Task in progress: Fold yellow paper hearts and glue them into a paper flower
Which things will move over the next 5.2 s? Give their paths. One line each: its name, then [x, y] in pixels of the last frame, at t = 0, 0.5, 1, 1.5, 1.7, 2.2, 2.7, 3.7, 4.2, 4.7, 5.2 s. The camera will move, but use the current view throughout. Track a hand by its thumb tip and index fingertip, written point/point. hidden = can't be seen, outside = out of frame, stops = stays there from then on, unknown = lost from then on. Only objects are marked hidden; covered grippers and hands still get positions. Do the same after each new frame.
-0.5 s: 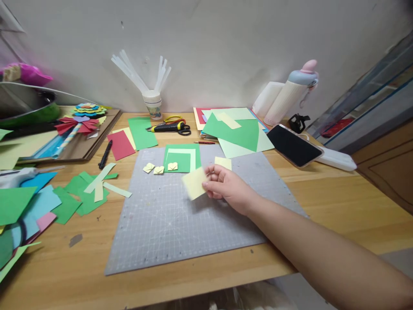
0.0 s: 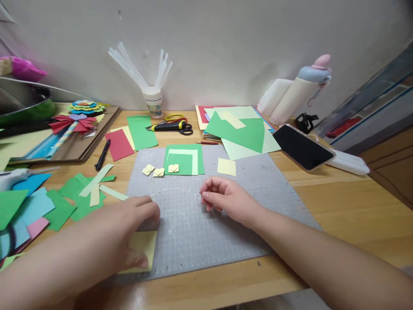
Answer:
yellow paper square: [200, 190] [202, 191] [203, 191] [197, 194] [197, 196] [196, 196] [196, 196] [196, 196] [198, 199] [195, 196] [193, 193]
right hand: [201, 195]/[203, 194] [196, 204]/[198, 202] [204, 191]/[201, 193] [206, 194]/[191, 200] [197, 208]/[192, 204] [196, 203]/[193, 209] [198, 202]/[193, 208] [197, 199]/[196, 210] [191, 208]/[200, 212] [197, 201]/[210, 207] [198, 198]/[208, 206]

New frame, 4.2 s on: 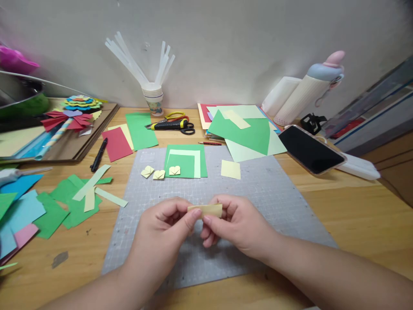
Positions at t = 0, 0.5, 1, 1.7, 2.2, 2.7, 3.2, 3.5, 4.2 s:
yellow paper square: [205, 211] [201, 207] [198, 204] [211, 185] [202, 207] [202, 206] [207, 231] [209, 214] [207, 228]
left hand: [203, 209]/[200, 226] [199, 203]/[192, 221] [205, 207]/[198, 210] [186, 187]/[181, 194] [205, 207]/[196, 219] [202, 203]/[198, 216] [212, 222]/[200, 229] [199, 199]/[194, 220] [193, 206]/[190, 234]
right hand: [196, 218]/[205, 222] [202, 212]/[216, 216] [203, 208]/[214, 215] [215, 192]/[224, 201] [203, 203]/[208, 210] [203, 203]/[207, 211] [200, 226]/[217, 234] [207, 210]/[219, 224] [205, 222]/[216, 233]

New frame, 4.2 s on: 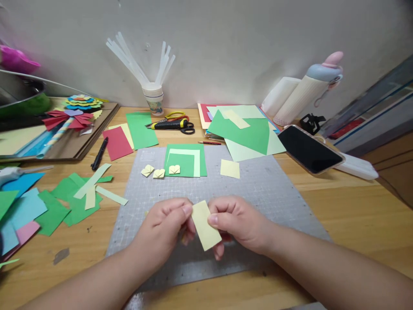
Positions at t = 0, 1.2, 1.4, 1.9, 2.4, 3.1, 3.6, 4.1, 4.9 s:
yellow paper square: [206, 225] [205, 205] [206, 202] [204, 205] [211, 205] [202, 205] stops
left hand: [193, 204]/[190, 231] [207, 209]/[204, 229] [202, 207]/[197, 208] [203, 210]/[208, 199] [193, 210]/[212, 207] [201, 203]/[185, 207] [205, 203]/[195, 210] stops
right hand: [205, 219]/[215, 230] [204, 202]/[207, 214] [203, 206]/[207, 213] [201, 207]/[204, 213] [206, 194]/[209, 204] [199, 211]/[197, 206] [200, 205]/[202, 209] stops

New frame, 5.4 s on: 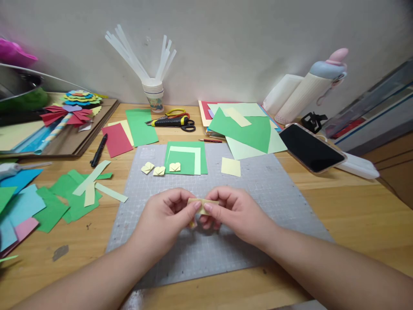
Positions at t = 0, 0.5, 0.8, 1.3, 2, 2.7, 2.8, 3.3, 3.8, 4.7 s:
yellow paper square: [203, 206] [206, 219] [204, 212] [207, 209] [207, 213] [207, 204] [203, 207] [204, 211] [208, 202] [206, 200]
left hand: [205, 203]/[199, 211] [213, 214]/[202, 221] [212, 212]/[202, 217] [211, 211]/[197, 214] [206, 207]/[192, 218] [201, 198]/[197, 213] [205, 203]/[195, 219] [202, 204]/[191, 223] [199, 202]/[197, 216] [200, 202]/[190, 222]
right hand: [201, 205]/[204, 210] [206, 217]/[213, 218] [205, 210]/[213, 214] [207, 208]/[216, 211] [206, 212]/[216, 213] [207, 200]/[216, 206] [203, 206]/[213, 210] [204, 214]/[214, 217] [209, 202]/[215, 208] [208, 201]/[215, 207]

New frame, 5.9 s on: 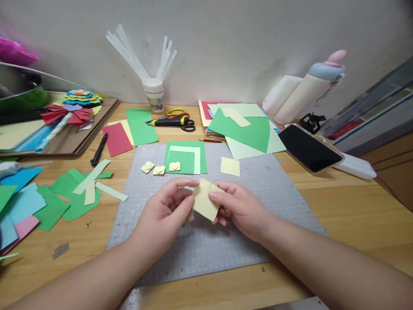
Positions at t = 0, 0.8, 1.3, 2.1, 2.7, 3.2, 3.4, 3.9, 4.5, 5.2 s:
yellow paper square: [206, 200] [208, 198] [205, 195] [207, 195] [207, 199] [207, 200] [207, 201] [210, 208] [212, 212] [212, 212]
left hand: [196, 198]/[199, 187] [205, 207]/[202, 211] [199, 197]/[187, 201] [207, 200]/[204, 206] [207, 203]/[198, 215] [207, 202]/[196, 217] [207, 202]/[195, 219] [210, 210]/[198, 222] [213, 214]/[197, 218] [201, 197]/[196, 214]
right hand: [206, 193]/[206, 202] [205, 195]/[211, 201] [201, 203]/[202, 199] [201, 203]/[207, 200] [207, 194]/[214, 206] [206, 196]/[213, 207] [206, 196]/[213, 207] [207, 214]/[206, 214] [206, 221]/[207, 217] [211, 220]/[208, 215]

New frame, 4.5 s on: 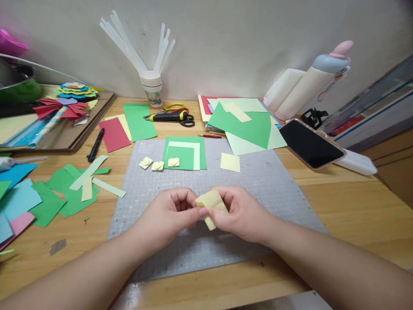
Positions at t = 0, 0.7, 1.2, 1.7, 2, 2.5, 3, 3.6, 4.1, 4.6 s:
yellow paper square: [212, 208] [212, 208] [211, 210] [214, 204] [213, 205] [209, 216] [211, 228] [212, 215] [213, 207] [200, 188]
left hand: [213, 210]/[196, 214] [200, 193]/[195, 209] [203, 204]/[199, 214] [203, 209]/[196, 218] [201, 212]/[191, 221] [204, 209]/[192, 221] [206, 216]/[191, 226] [206, 209]/[196, 223] [202, 209]/[187, 222] [185, 194]/[188, 200]
right hand: [205, 217]/[206, 213] [210, 216]/[207, 211] [207, 213]/[208, 210] [209, 204]/[213, 206] [208, 205]/[212, 205] [206, 219]/[208, 216] [210, 234]/[212, 225] [206, 214]/[212, 212] [206, 204]/[214, 206] [208, 193]/[210, 189]

